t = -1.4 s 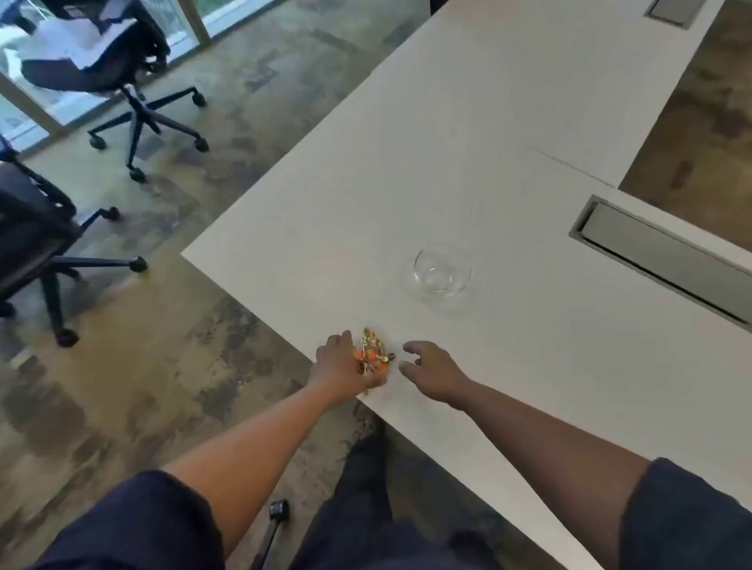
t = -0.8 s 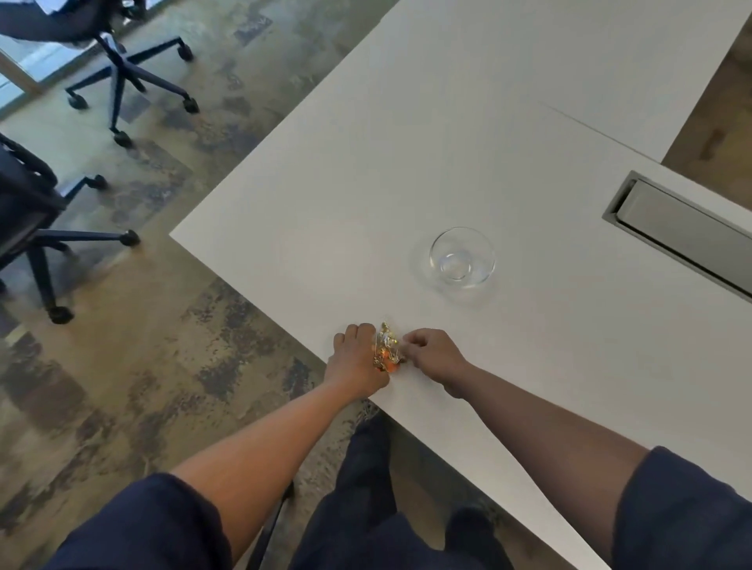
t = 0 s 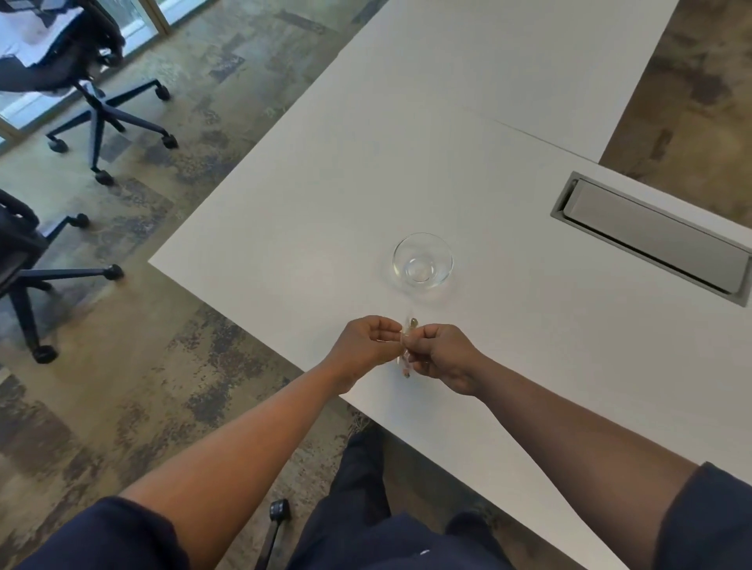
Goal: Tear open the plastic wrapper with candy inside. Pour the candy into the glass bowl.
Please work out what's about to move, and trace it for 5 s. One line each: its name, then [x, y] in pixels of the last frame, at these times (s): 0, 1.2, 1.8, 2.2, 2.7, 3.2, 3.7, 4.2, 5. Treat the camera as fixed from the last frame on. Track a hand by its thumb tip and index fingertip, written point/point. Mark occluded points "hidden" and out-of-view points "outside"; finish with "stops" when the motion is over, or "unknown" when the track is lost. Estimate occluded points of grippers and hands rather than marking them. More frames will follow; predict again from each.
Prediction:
clear plastic wrapper: [407, 346] [424, 343] [423, 334] [426, 334] [430, 332] [431, 336] [433, 336] [429, 338] [456, 331]
orange and gold candies: [408, 347] [424, 338] [422, 328] [425, 329] [428, 327] [429, 332] [431, 335] [424, 335] [446, 328]
left hand: [405, 351]/[401, 332] [414, 354]/[412, 355] [412, 350]/[408, 350] [416, 352]/[412, 357] [414, 353]/[412, 355] [419, 349]/[414, 349] [432, 342]/[416, 331] [414, 334]/[417, 335] [436, 312]/[439, 315]
right hand: [402, 341]/[402, 347] [415, 346]/[416, 348] [424, 341]/[425, 347] [429, 342]/[430, 349] [426, 348]/[424, 357] [432, 345]/[428, 359] [440, 342]/[438, 356] [439, 346]/[455, 357] [485, 302]/[453, 321]

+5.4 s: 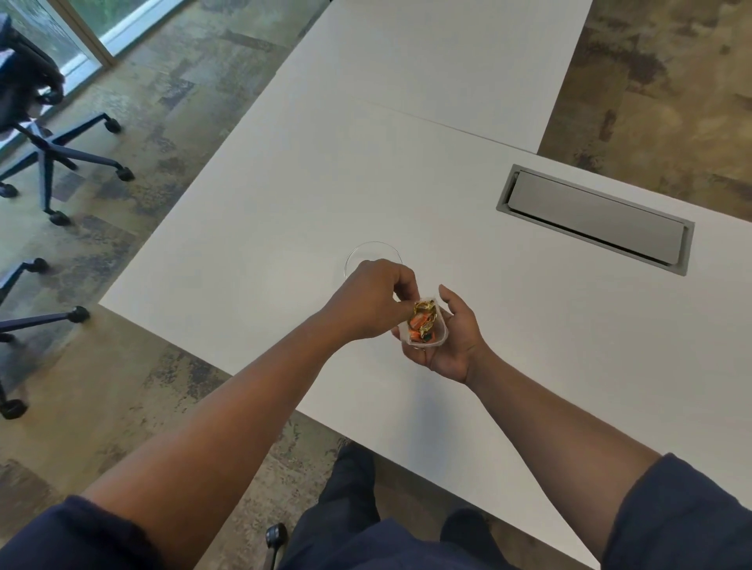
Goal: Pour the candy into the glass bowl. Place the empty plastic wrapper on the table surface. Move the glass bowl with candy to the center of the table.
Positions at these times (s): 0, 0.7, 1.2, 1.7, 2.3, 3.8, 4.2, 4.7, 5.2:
clear plastic wrapper: [424, 324] [429, 281] [388, 257] [369, 259] [401, 248] [351, 350] stops
orange and gold candies: [423, 322] [439, 286] [394, 263] [373, 276] [373, 276] [373, 276] [373, 276] [379, 270] [496, 283]
glass bowl: [372, 261] [372, 261] [372, 261] [372, 261] [372, 261] [372, 261] [372, 261] [380, 266] [501, 277]
left hand: [409, 305]/[414, 306] [357, 338]/[359, 325] [346, 337]/[351, 315] [346, 341]/[351, 312] [354, 316]/[337, 299] [331, 274]/[329, 263] [335, 255]/[344, 239] [348, 250]/[363, 237] [470, 248]/[493, 238]
right hand: [434, 291]/[406, 308] [450, 272]/[439, 273] [410, 235]/[396, 235] [374, 228]/[374, 233] [429, 226]/[425, 235] [414, 282]/[413, 275] [406, 248]/[398, 238] [408, 249]/[397, 240] [540, 266]/[527, 250]

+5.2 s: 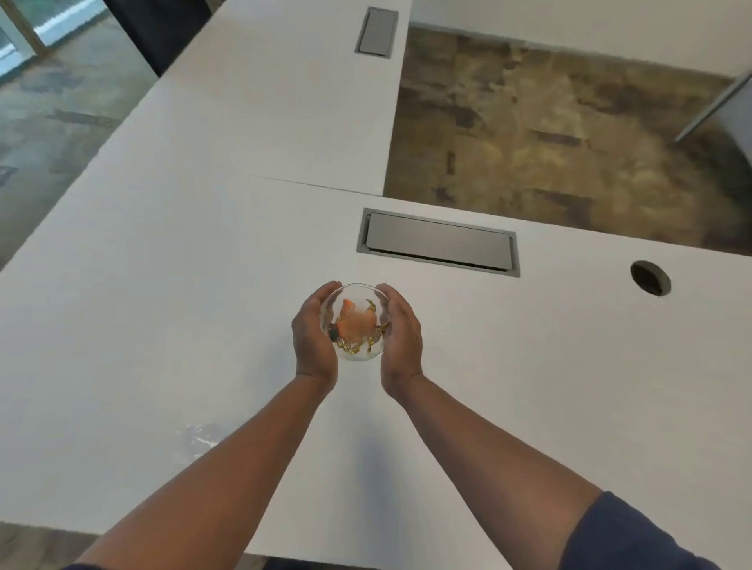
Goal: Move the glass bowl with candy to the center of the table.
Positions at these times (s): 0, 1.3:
orange and gold candies: [356, 327] [439, 367]
glass bowl: [356, 321] [445, 363]
left hand: [319, 300]/[340, 285] [418, 340]/[439, 336]
right hand: [389, 302]/[377, 289] [471, 352]/[459, 341]

